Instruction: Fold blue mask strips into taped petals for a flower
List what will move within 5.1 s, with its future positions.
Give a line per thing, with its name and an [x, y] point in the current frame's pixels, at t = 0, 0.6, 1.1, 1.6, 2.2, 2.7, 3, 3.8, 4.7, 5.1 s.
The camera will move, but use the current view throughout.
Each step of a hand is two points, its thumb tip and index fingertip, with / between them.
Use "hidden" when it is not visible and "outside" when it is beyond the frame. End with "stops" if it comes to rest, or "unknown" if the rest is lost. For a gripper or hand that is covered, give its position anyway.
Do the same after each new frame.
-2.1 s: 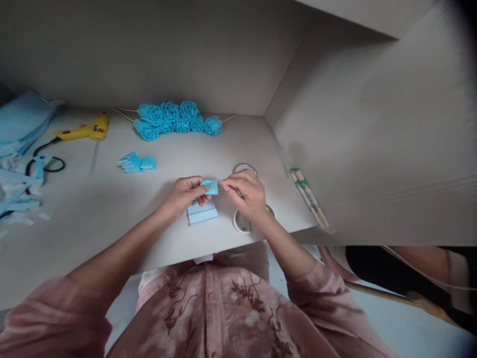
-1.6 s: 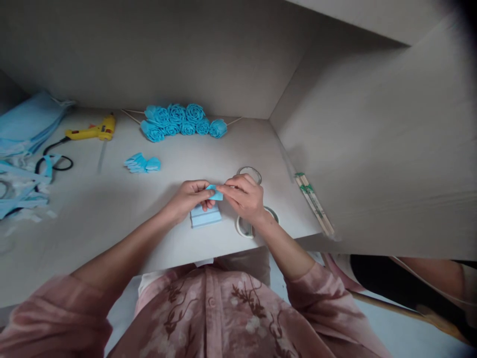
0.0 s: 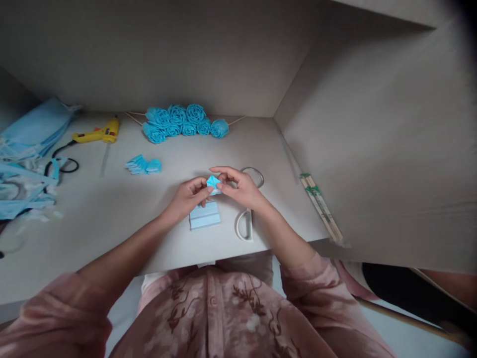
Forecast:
left hand: [215, 190]/[212, 192] [210, 184]/[206, 190] [212, 186]/[209, 194] [216, 191]/[212, 201] stops
right hand: [216, 185]/[209, 171] [248, 189]/[244, 187] [249, 192]/[246, 192] [249, 188]/[246, 186] [228, 188]/[222, 189] [227, 188]/[222, 190] [223, 189]/[220, 190] [222, 193]/[217, 192] [220, 191]/[215, 171] [220, 191]/[214, 175]

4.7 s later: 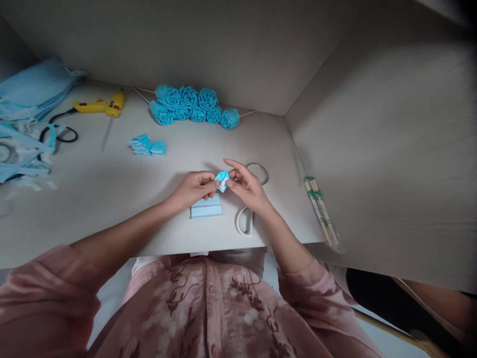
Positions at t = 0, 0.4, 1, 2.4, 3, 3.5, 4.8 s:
small blue mask strip petal: [222, 180] [223, 182] [224, 183] [224, 183] [228, 163] [163, 144] hidden
left hand: [222, 185]/[214, 192] [222, 182]/[214, 192] [223, 189]/[216, 192] [220, 181]/[215, 187] [213, 172]/[212, 183] [227, 207]/[218, 213] [201, 157]/[201, 171]
right hand: [226, 182]/[223, 161] [226, 182]/[221, 165] [223, 185]/[219, 166] [233, 175]/[226, 166] [232, 163]/[234, 162] [165, 141]/[170, 135] [220, 160]/[217, 156]

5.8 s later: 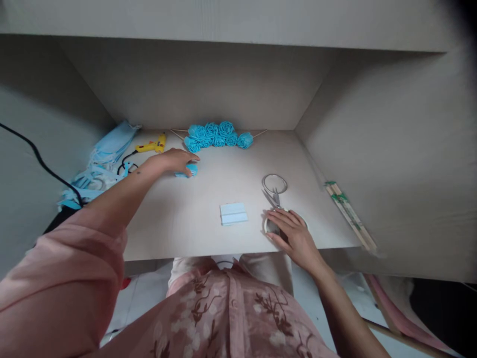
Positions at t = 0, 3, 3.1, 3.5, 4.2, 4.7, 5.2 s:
white-handled scissors: [277, 207] [277, 207] [277, 207] [300, 212] [301, 214] [290, 182] [263, 171]
thin white tape roll: [274, 184] [274, 184] [274, 184] [280, 183] [253, 178] [234, 166] [235, 171]
right hand: [269, 233]/[266, 216] [294, 233]/[293, 216] [300, 229]/[299, 214] [292, 224]/[298, 210] [309, 228]/[309, 215] [301, 190]/[271, 178] [275, 171]/[248, 170]

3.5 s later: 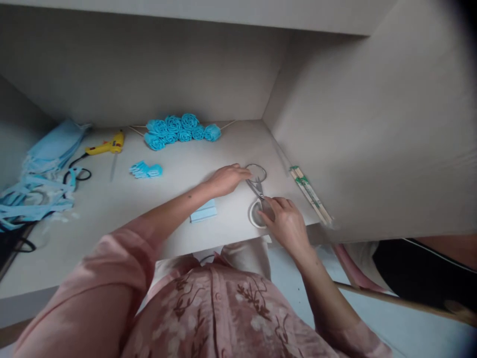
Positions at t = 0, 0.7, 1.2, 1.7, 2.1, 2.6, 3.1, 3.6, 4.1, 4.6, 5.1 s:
white-handled scissors: [262, 199] [267, 202] [255, 174] [235, 168] [226, 186] [221, 190] [223, 183] [221, 184] [216, 192] [225, 186] [222, 188]
thin white tape roll: [255, 173] [227, 171] [205, 160] [206, 165] [201, 164] [210, 171] [214, 170] [216, 169] [207, 168] [201, 163] [213, 172]
left hand: [239, 179]/[254, 182] [220, 176]/[224, 177] [187, 164]/[186, 171] [183, 158]/[187, 174] [176, 156]/[191, 170] [192, 172]/[203, 177] [197, 173]/[205, 177] [194, 171]/[206, 176] [197, 170]/[202, 175] [181, 157]/[188, 175] [192, 167]/[201, 183]
right hand: [261, 211]/[265, 197] [275, 212]/[275, 200] [254, 178]/[231, 169] [233, 161]/[210, 163] [224, 180]/[203, 190] [217, 185]/[199, 191] [221, 178]/[201, 184] [220, 176]/[199, 184] [214, 192]/[197, 195] [223, 180]/[201, 187] [219, 182]/[200, 191]

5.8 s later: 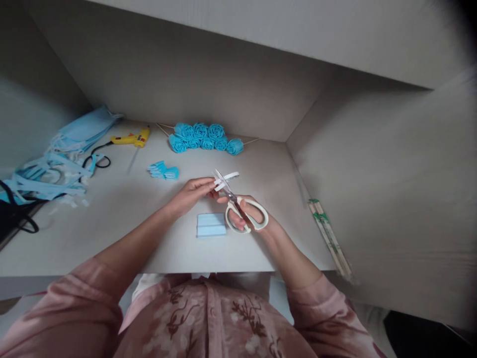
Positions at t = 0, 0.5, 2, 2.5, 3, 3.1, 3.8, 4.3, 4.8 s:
white-handled scissors: [234, 199] [232, 201] [214, 215] [234, 205] [231, 204] [232, 204] [235, 201] [231, 203] [224, 206]
left hand: [216, 185]/[219, 190] [219, 186]/[220, 191] [217, 185]/[217, 191] [206, 171]/[213, 187] [216, 183]/[220, 197] [217, 186]/[219, 199] [214, 185]/[222, 194] [214, 188]/[213, 194] [218, 183]/[220, 188]
right hand: [241, 200]/[216, 201] [236, 202]/[215, 201] [229, 225]/[205, 219] [242, 206]/[217, 208] [240, 205]/[216, 207] [240, 204]/[215, 206] [243, 197]/[219, 206] [238, 203]/[215, 208] [225, 213]/[210, 210]

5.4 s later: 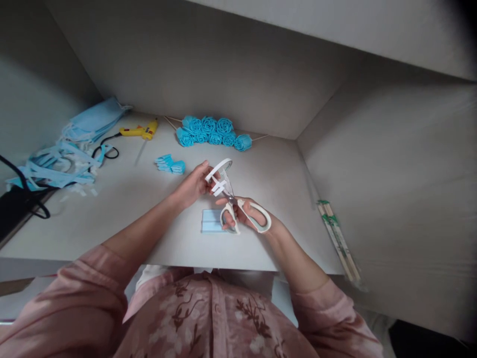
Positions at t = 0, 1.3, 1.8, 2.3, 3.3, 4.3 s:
white-handled scissors: [234, 202] [237, 199] [238, 197] [239, 198] [237, 199] [340, 235]
thin white tape roll: [219, 170] [228, 174] [229, 174] [230, 173] [232, 175] [272, 196]
left hand: [210, 160]/[217, 177] [220, 171]/[220, 185] [219, 172]/[218, 187] [220, 181]/[220, 188] [221, 183]/[218, 191] [270, 207]/[267, 209]
right hand: [247, 201]/[217, 204] [246, 200]/[220, 203] [248, 197]/[222, 202] [250, 196]/[222, 202] [244, 200]/[221, 203] [363, 265]/[330, 231]

